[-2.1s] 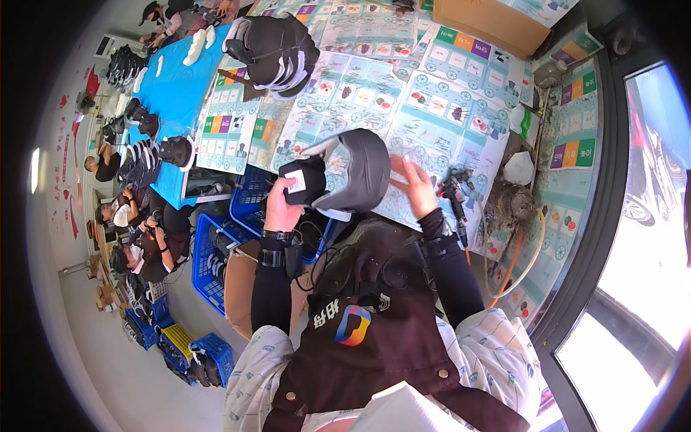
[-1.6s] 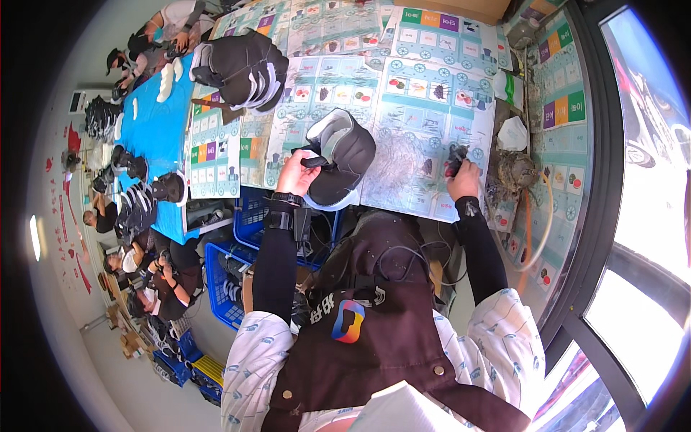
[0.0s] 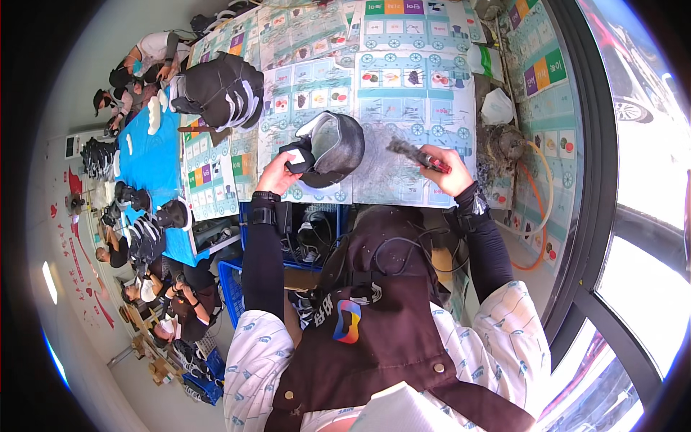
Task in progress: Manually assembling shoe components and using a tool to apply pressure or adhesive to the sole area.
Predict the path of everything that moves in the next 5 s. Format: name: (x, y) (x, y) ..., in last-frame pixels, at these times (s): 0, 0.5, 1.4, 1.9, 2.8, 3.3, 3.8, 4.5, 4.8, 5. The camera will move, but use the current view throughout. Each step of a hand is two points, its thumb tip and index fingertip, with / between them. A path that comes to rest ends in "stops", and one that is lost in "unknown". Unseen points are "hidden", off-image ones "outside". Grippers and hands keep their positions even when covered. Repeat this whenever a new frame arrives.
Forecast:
black and gray shoe upper: (328, 149) (327, 146) (338, 143) (339, 151) (317, 159) (264, 202) (193, 212) (122, 166) stops
glue spray gun with hoses: (421, 158) (429, 156) (419, 178) (424, 174) (421, 160) (436, 145) hidden hidden hidden hidden
left hand: (291, 153)/(296, 152) (288, 149)/(294, 143) (313, 138)/(318, 131) (314, 144)/(318, 136) (278, 161)/(282, 154) (244, 212)/(246, 209) (180, 210)/(173, 209) (219, 281)/(198, 278) (272, 314)/(259, 313) (289, 324)/(277, 324)
right hand: (424, 167)/(424, 157) (432, 167)/(431, 156) (431, 183)/(422, 176) (436, 181)/(428, 170) (429, 169)/(426, 157) (434, 152)/(432, 138) (394, 147)/(390, 136) (288, 191)/(279, 188) (295, 208)/(287, 207) (292, 221)/(284, 221)

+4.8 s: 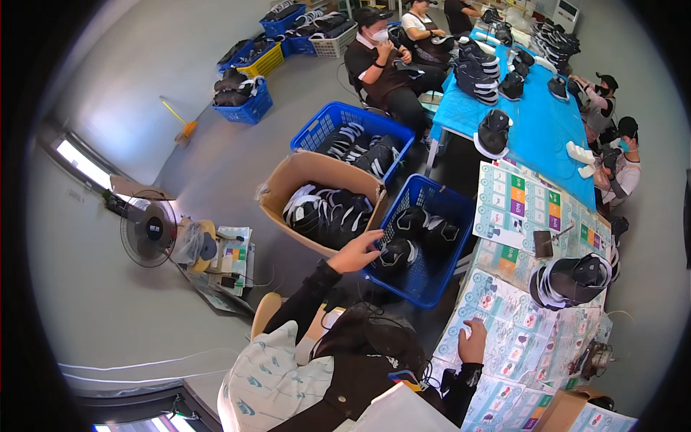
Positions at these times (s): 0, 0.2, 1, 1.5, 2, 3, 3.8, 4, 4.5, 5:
left hand: (378, 252)/(383, 231) (357, 262)/(360, 242) (328, 192)/(331, 186) (377, 218)/(396, 202) (382, 219)/(403, 206) (367, 112)/(366, 97) (424, 230)/(436, 212) (435, 224)/(428, 224) (381, 171)/(394, 155) (376, 191)/(401, 184)
right hand: (462, 329)/(466, 321) (455, 324)/(458, 316) (438, 272)/(441, 266) (362, 220)/(366, 199) (381, 219)/(372, 207) (334, 214)/(342, 188) (455, 116)/(452, 112) (456, 130)/(449, 119) (426, 157)/(419, 150) (350, 218)/(349, 215)

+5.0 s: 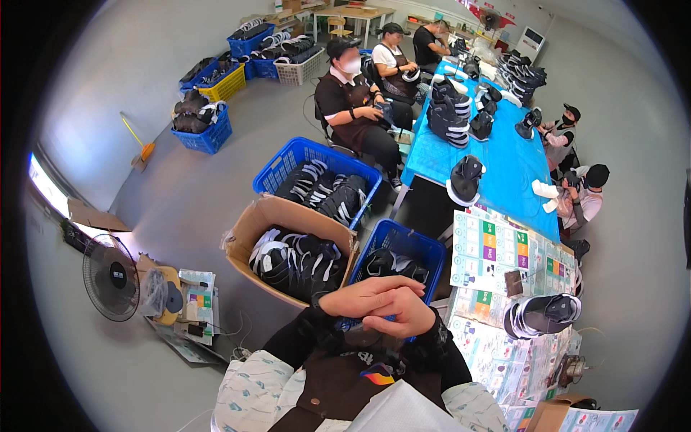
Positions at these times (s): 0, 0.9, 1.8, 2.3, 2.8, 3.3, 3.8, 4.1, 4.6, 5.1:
left hand: (398, 294)/(419, 283) (361, 251)/(373, 246) (355, 248)/(355, 233) (369, 259)/(367, 254) (360, 279)/(357, 277) (359, 276)/(355, 274) (360, 283)/(357, 281) (355, 278)/(351, 275) (329, 295)/(326, 292) (285, 292)/(286, 295)
right hand: (368, 317)/(365, 311) (406, 276)/(408, 271) (342, 312)/(321, 272) (360, 268)/(356, 283) (375, 271)/(374, 288) (297, 337)/(283, 321) (310, 354)/(314, 351) (328, 368)/(332, 359) (339, 309)/(338, 303) (417, 247)/(446, 219)

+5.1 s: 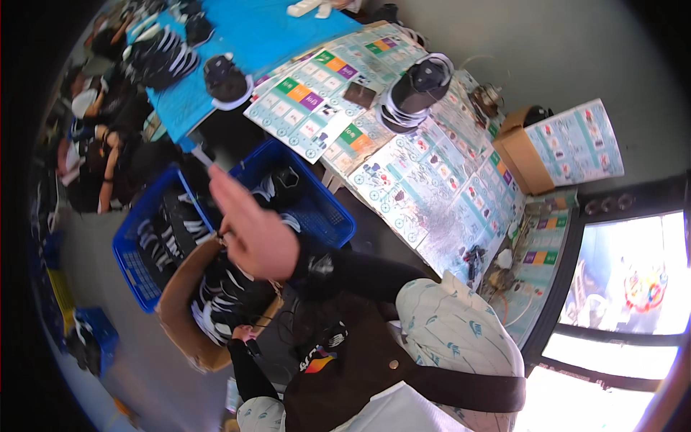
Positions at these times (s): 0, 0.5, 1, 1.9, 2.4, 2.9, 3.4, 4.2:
black shoe upper with white lining: (424, 82) (433, 82) (444, 70) (395, 199) (424, 237) (427, 240) (436, 236) (433, 210)
left hand: (255, 328)/(258, 325) (218, 257)/(206, 253) (277, 263)/(270, 256) (378, 186)/(386, 157) (415, 222)/(416, 215) (407, 212)/(403, 213) (418, 210)/(419, 215) (417, 191)/(421, 186)
right hand: (237, 231)/(219, 177) (427, 81)/(432, 77) (451, 63)/(460, 58) (422, 202)/(425, 177) (444, 225)/(448, 212) (438, 225)/(438, 220) (444, 229)/(448, 215) (453, 220)/(456, 217)

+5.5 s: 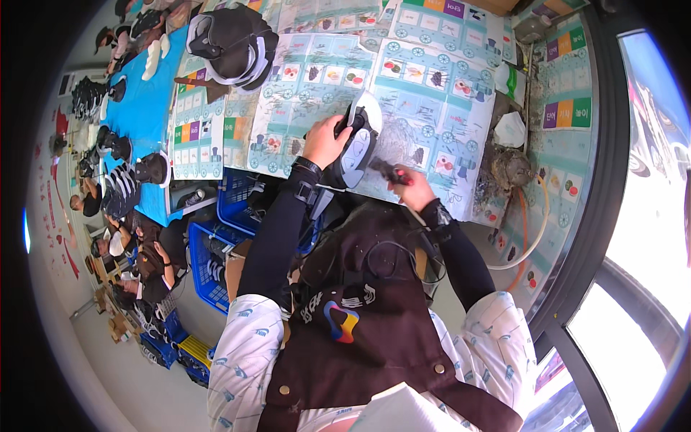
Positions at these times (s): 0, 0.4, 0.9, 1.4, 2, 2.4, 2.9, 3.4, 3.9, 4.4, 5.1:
glue spray gun with hoses: (391, 174) (390, 176) (386, 180) (402, 168) (395, 183) (390, 188) (402, 175) (382, 165) (385, 170) stops
left hand: (352, 126)/(343, 113) (353, 128)/(345, 117) (355, 127)/(347, 117) (355, 127)/(347, 115) (356, 126)/(346, 115) (384, 91)/(360, 73) (345, 97)/(348, 90) (350, 115)/(350, 104) (356, 121)/(354, 110) (356, 126)/(352, 112) (357, 127)/(352, 116)
right hand: (402, 180)/(399, 169) (392, 179)/(390, 170) (395, 182)/(392, 174) (407, 177)/(405, 169) (404, 188)/(400, 179) (399, 197)/(396, 188) (404, 186)/(404, 177) (383, 171)/(385, 168) (387, 176)/(389, 172) (389, 179)/(391, 174) (390, 180)/(392, 178)

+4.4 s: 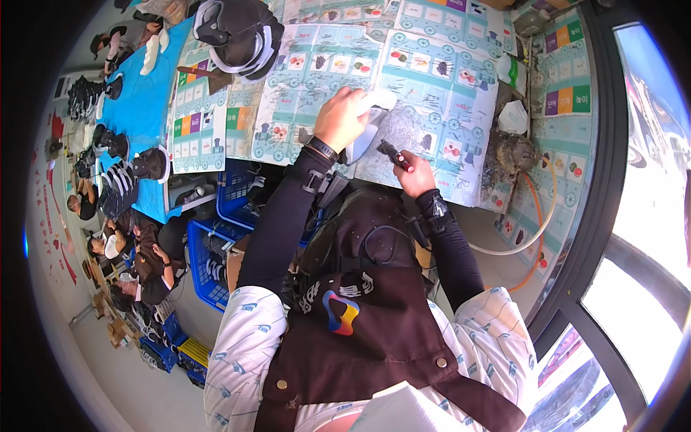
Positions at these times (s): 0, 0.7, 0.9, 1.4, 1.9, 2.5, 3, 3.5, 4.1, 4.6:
glue spray gun with hoses: (395, 157) (395, 158) (390, 161) (395, 154) (388, 162) (387, 160) (385, 159) (389, 153) (383, 159) (378, 158)
right hand: (399, 164)/(400, 160) (399, 165)/(401, 163) (396, 169)/(396, 164) (397, 163)/(399, 160) (391, 170)/(391, 164) (391, 168)/(392, 163) (388, 168)/(389, 162) (392, 162)/(394, 158) (386, 167)/(388, 162) (384, 166)/(384, 161)

